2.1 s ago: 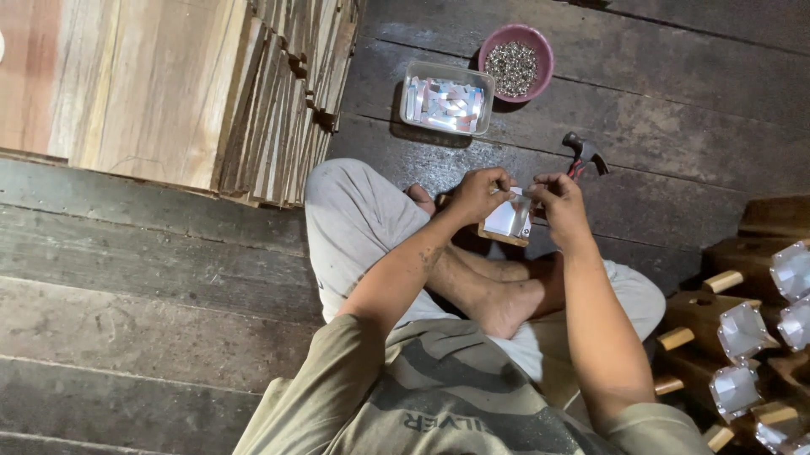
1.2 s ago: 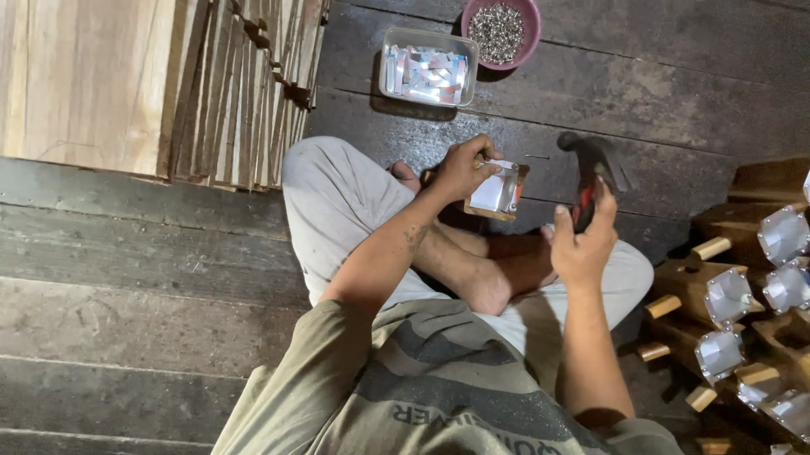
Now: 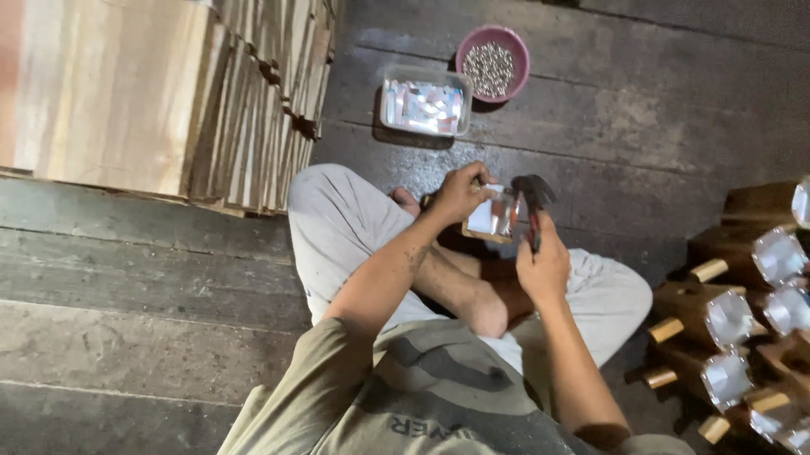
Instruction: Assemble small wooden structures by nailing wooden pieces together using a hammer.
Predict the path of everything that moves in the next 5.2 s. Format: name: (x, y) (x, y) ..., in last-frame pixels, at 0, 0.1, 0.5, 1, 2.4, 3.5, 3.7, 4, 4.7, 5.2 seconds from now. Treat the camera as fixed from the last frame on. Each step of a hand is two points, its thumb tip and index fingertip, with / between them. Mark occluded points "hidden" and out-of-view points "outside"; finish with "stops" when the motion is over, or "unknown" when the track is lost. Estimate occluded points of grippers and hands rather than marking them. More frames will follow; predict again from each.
claw hammer with red and black handle: (533, 212) (564, 192) (574, 195) (536, 209) (536, 209) (536, 209) (536, 209) (561, 184) (589, 187) (500, 196)
wooden block with peg and shiny metal top: (491, 215) (493, 203) (493, 205) (498, 204) (495, 199) (497, 205) (495, 205) (498, 204) (500, 203) (490, 204)
left hand: (496, 186)/(489, 174) (497, 186)/(491, 174) (491, 185)/(494, 169) (495, 180)/(494, 173) (485, 179)/(483, 163) (486, 182)/(477, 172) stops
right hand: (527, 231)/(544, 201) (546, 220)/(573, 194) (579, 200)/(593, 195) (505, 69)/(505, 59) (501, 172)/(502, 168) (490, 175)/(494, 173) (491, 174)/(495, 167) (556, 171)/(571, 170) (576, 195)/(587, 181) (507, 214)/(526, 178)

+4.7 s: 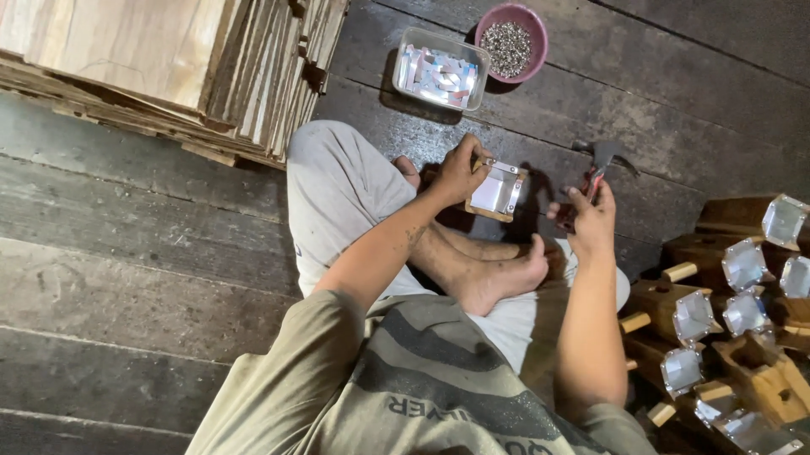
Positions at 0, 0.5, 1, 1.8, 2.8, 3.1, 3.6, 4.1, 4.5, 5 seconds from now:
claw hammer with red and black handle: (595, 179) (520, 172) (514, 183) (527, 179) (576, 175) (576, 178) (578, 182) stops
small thin metal strip: hidden hidden hidden hidden hidden hidden hidden (500, 154) (491, 168) (497, 171)
left hand: (488, 166)/(479, 152) (482, 167)/(475, 153) (485, 166)/(475, 154) (481, 165)/(473, 153) (489, 166)/(489, 142) (488, 170)/(488, 151) (486, 174)/(488, 152) (491, 174)/(486, 146) (485, 173)/(495, 151) (494, 177)/(508, 156)
right hand: (571, 190)/(583, 178) (508, 199)/(532, 166) (505, 211)/(527, 186) (510, 204)/(529, 176) (565, 168)/(576, 158) (467, 69)/(459, 55) (455, 63)/(450, 54) (508, 159)/(508, 154) (500, 175)/(496, 165) (509, 179)/(510, 171)

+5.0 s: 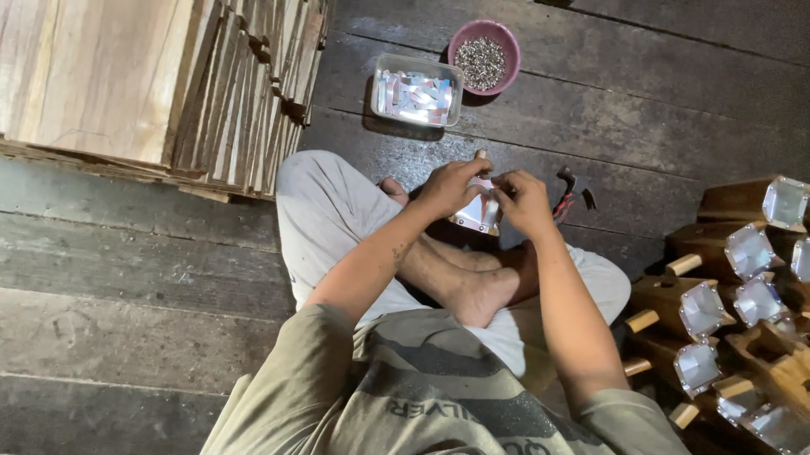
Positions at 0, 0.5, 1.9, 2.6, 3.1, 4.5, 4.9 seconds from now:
claw hammer with red and black handle: (566, 200) (566, 200) (566, 200) (566, 200) (566, 200) (566, 201) (558, 184)
small thin metal strip: (482, 183) (489, 183) (489, 182) (486, 181) (486, 181) (500, 183) (500, 178)
right hand: (495, 190)/(496, 182) (520, 188)/(523, 178) (518, 178)/(533, 161) (513, 178)/(522, 185) (510, 177)/(516, 185) (555, 203)/(573, 203) (553, 196)/(564, 178)

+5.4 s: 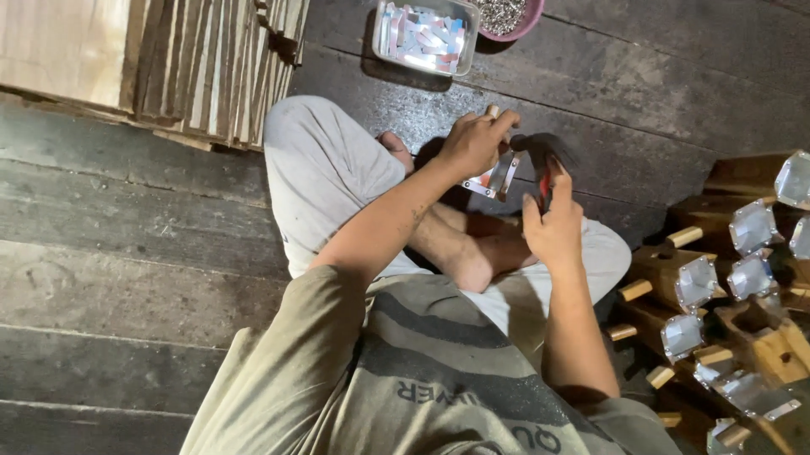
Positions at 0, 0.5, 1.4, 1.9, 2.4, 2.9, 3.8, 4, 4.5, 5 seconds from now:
claw hammer with red and black handle: (545, 174) (529, 130) (532, 117) (512, 113) (500, 114) (511, 130) (515, 125) (498, 119) (543, 106) (556, 120)
left hand: (494, 149)/(510, 129) (483, 153)/(494, 127) (485, 150)/(486, 121) (479, 149)/(483, 122) (482, 148)/(488, 136) (485, 146)/(487, 143) (484, 156)/(493, 124) (478, 155)/(491, 129) (491, 152)/(491, 134) (484, 155)/(487, 135)
right hand: (531, 196)/(556, 160) (509, 151)/(529, 122) (505, 142)/(529, 118) (499, 142)/(524, 115) (493, 144)/(511, 115) (505, 155)/(531, 123) (503, 149)/(531, 116) (495, 147)/(519, 116) (528, 128)/(531, 133) (537, 133)/(550, 135)

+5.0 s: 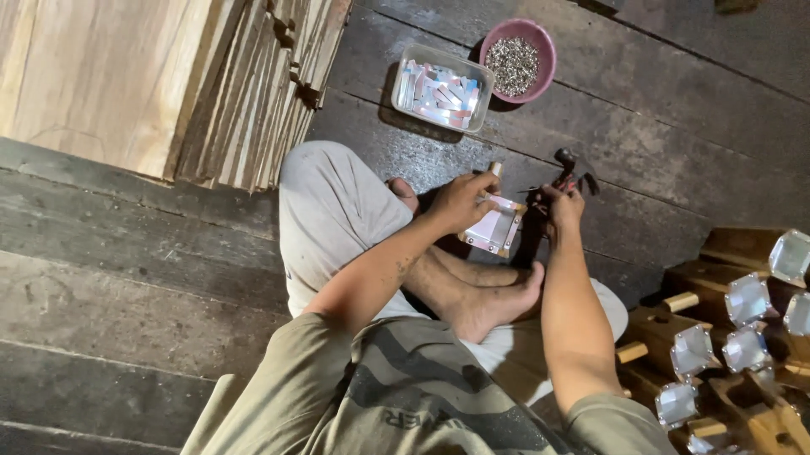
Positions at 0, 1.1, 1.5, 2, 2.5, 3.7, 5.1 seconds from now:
claw hammer with red and black handle: (564, 185) (540, 180) (540, 180) (540, 180) (540, 180) (558, 194) (514, 256)
right hand: (543, 185)/(556, 188) (516, 80)/(521, 76) (519, 63)/(524, 61) (526, 200)/(526, 192) (516, 202)/(517, 203) (551, 190)/(562, 190) (519, 252)/(538, 220)

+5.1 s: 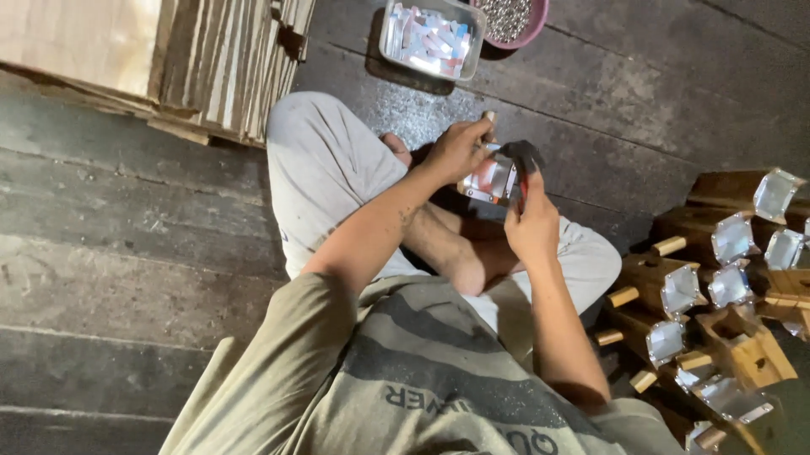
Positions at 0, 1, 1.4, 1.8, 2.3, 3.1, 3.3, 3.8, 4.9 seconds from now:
claw hammer with red and black handle: (524, 178) (575, 153) (569, 172) stops
right hand: (518, 198)/(537, 163) (568, 122)/(587, 106) (506, 23)/(500, 20) (504, 24)/(500, 21) (512, 18)/(507, 23) (522, 82)/(522, 78) (518, 134)/(519, 127) (489, 144)/(491, 143) (551, 173)/(569, 168)

